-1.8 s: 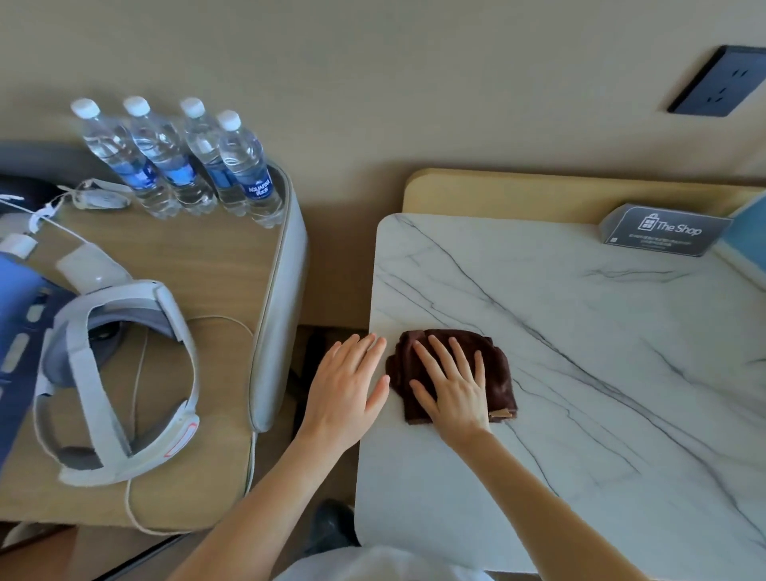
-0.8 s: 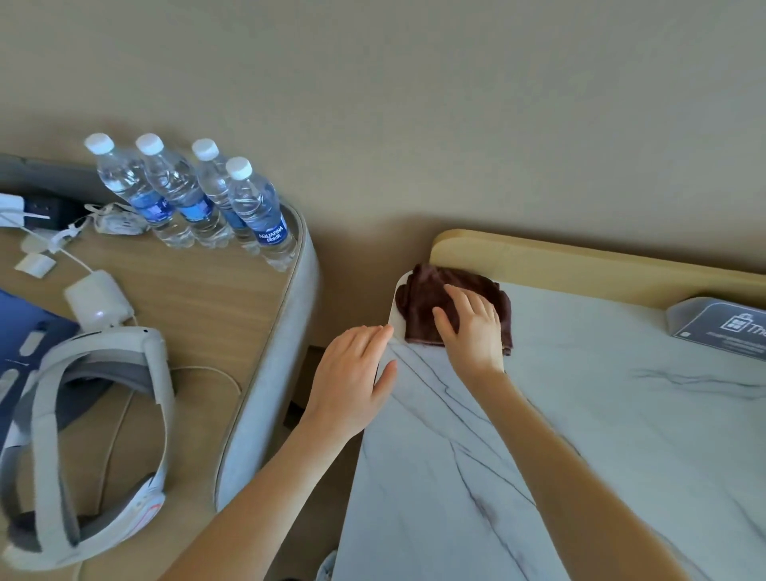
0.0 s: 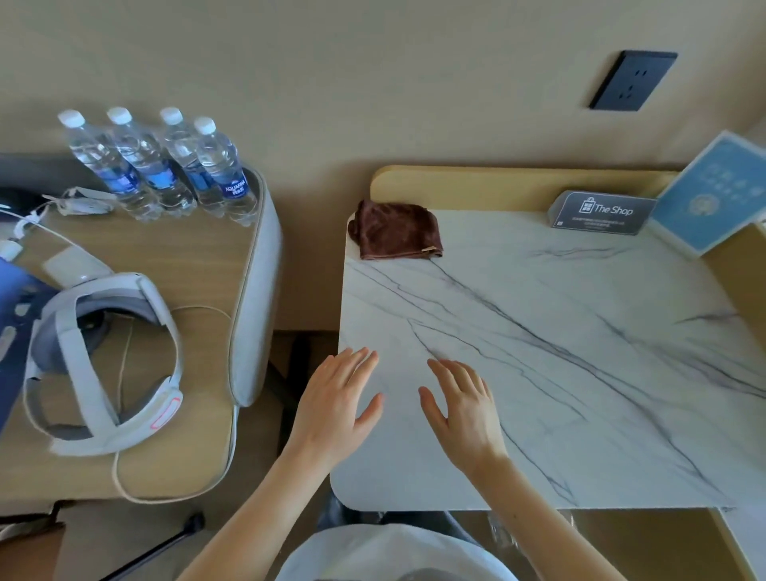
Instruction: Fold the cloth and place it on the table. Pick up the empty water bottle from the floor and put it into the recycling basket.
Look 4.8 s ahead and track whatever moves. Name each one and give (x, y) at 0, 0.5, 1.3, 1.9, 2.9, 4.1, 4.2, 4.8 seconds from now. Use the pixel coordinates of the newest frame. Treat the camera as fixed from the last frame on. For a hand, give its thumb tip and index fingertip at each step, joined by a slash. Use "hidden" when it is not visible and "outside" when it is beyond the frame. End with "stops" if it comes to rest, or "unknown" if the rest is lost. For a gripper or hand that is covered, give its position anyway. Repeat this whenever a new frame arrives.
empty clear plastic bottle: hidden hidden (457, 547) (457, 547) (457, 547) (457, 547) (457, 548) (468, 525)
left hand: (383, 390)/(375, 356) (400, 419)/(386, 383) outside outside outside (466, 553)/(454, 545) (463, 551)/(447, 546) (477, 541)/(464, 533)
right hand: (425, 388)/(432, 366) (461, 404)/(466, 380) outside outside outside (492, 533)/(495, 518) (490, 529)/(495, 512) (487, 540)/(487, 522)

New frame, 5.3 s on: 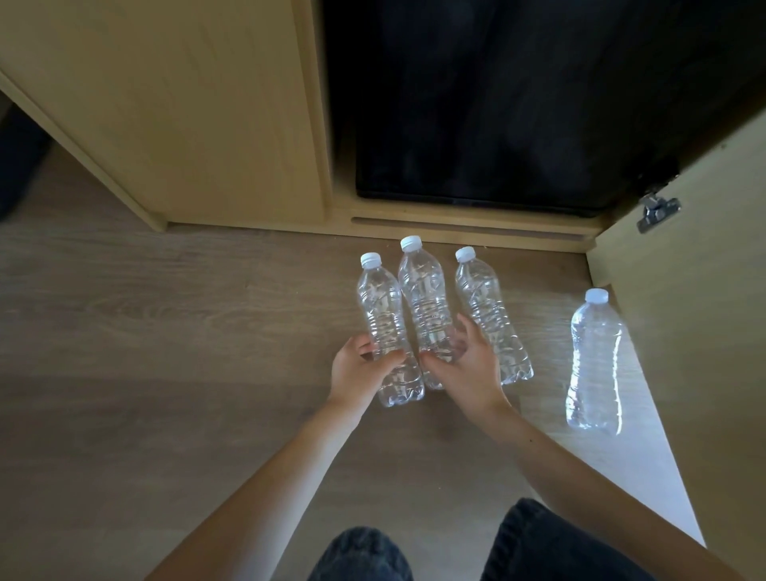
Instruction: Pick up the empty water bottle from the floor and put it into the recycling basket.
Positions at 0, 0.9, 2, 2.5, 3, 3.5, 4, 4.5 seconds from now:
empty clear plastic bottle: (388, 331) (433, 237) hidden hidden hidden hidden hidden hidden
empty clear plastic bottle: (427, 313) (660, 150) hidden hidden hidden hidden hidden hidden
left hand: (407, 352)/(387, 341) (532, 306)/(467, 245) unknown
right hand: (419, 356)/(456, 311) (625, 345)/(654, 238) unknown

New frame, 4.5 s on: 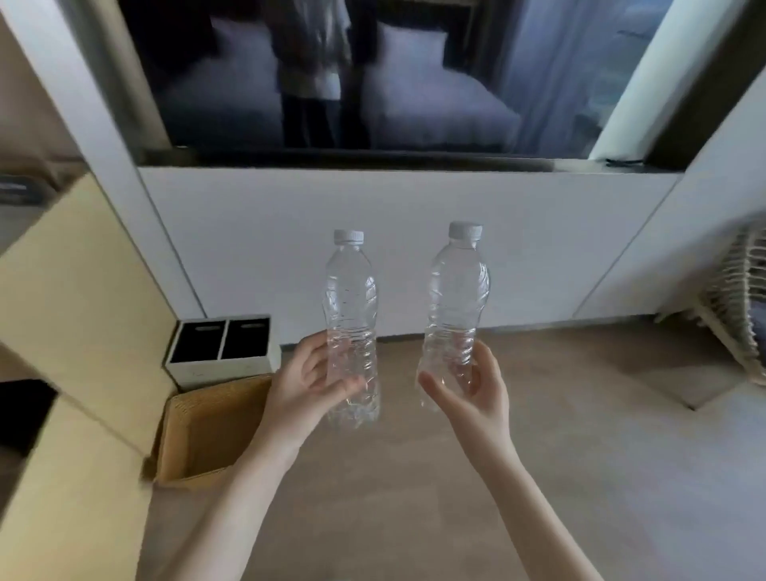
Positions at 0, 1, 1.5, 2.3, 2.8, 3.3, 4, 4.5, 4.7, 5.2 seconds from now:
empty clear plastic bottle: (352, 328) (96, 258) (121, 278) (174, 382) (200, 412) (209, 433) stops
empty clear plastic bottle: (454, 316) (189, 236) (199, 249) (213, 365) (226, 403) (229, 427) (229, 434) stops
left hand: (369, 386)/(346, 335) (114, 286)/(90, 265) (144, 297)/(118, 285) (185, 395)/(170, 385) (209, 423)/(197, 416) (215, 440)/(206, 435) (217, 444)/(206, 443) (200, 424)/(193, 419) (185, 395)/(181, 390) (121, 297)/(114, 289)
right hand: (420, 378)/(446, 337) (173, 273)/(178, 247) (182, 275)/(191, 258) (199, 385)/(206, 371) (223, 424)/(223, 409) (221, 444)/(231, 435) (220, 445)/(233, 436) (221, 419)/(228, 410) (208, 387)/(213, 378) (156, 276)/(169, 266)

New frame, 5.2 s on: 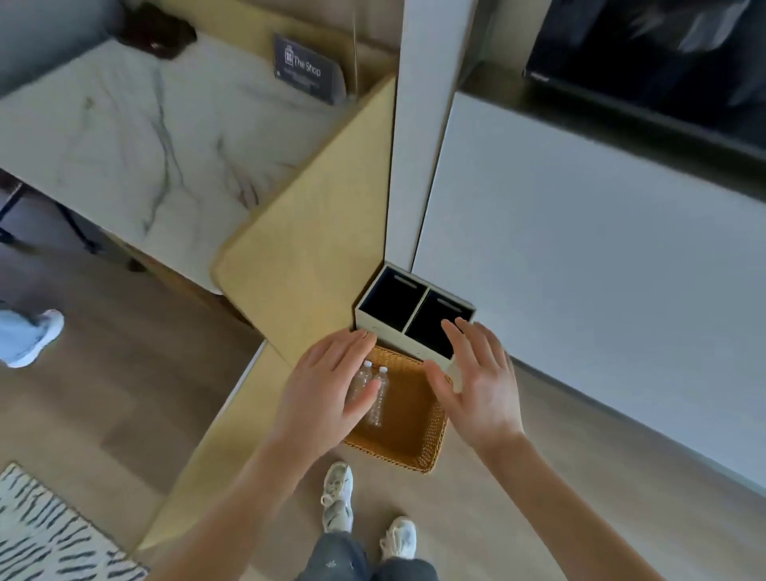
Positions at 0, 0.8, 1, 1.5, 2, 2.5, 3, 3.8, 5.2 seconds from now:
left hand: (376, 375)/(368, 339) outside/(165, 553) outside outside outside outside outside (178, 388)/(204, 381) (251, 395)/(244, 394)
right hand: (431, 357)/(447, 323) (336, 546)/(351, 469) outside/(238, 510) outside outside outside outside (197, 413)/(215, 411) (265, 410)/(278, 420)

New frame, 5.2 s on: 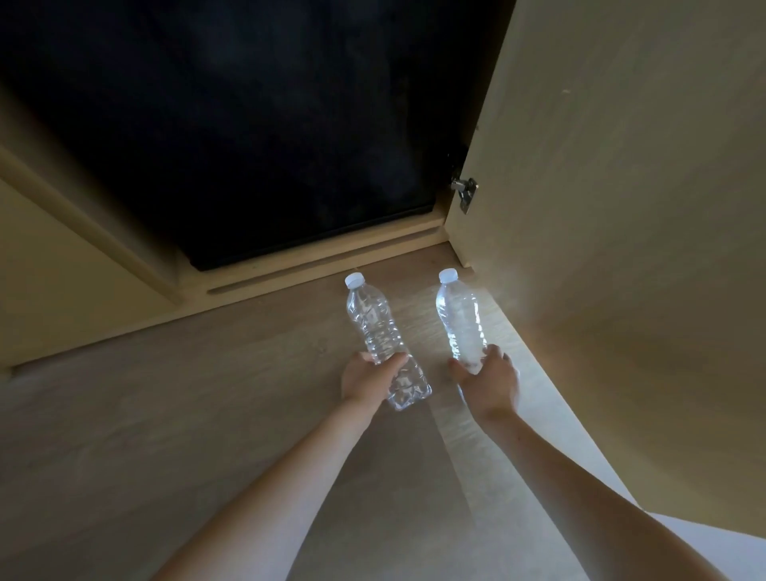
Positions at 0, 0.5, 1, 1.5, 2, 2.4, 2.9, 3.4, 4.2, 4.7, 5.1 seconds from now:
empty clear plastic bottle: (387, 341) (307, 319) hidden hidden hidden hidden hidden hidden hidden hidden hidden
empty clear plastic bottle: (463, 329) (514, 288) hidden hidden hidden hidden hidden hidden hidden hidden hidden
left hand: (405, 357)/(394, 368) (338, 382)/(304, 362) unknown
right hand: (451, 359)/(482, 353) (488, 371)/(545, 337) unknown

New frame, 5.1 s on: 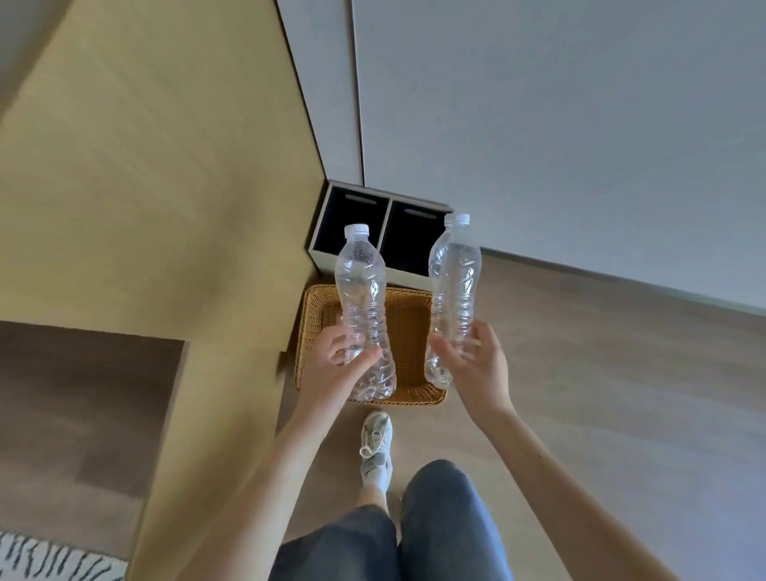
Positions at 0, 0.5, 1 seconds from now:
empty clear plastic bottle: (365, 314) (384, 335) (383, 335)
empty clear plastic bottle: (451, 301) (423, 330) (410, 332)
left hand: (381, 350)/(357, 328) (392, 351)/(379, 341) (388, 347)/(377, 337)
right hand: (429, 335)/(451, 327) (411, 347)/(423, 343) (403, 343)/(418, 336)

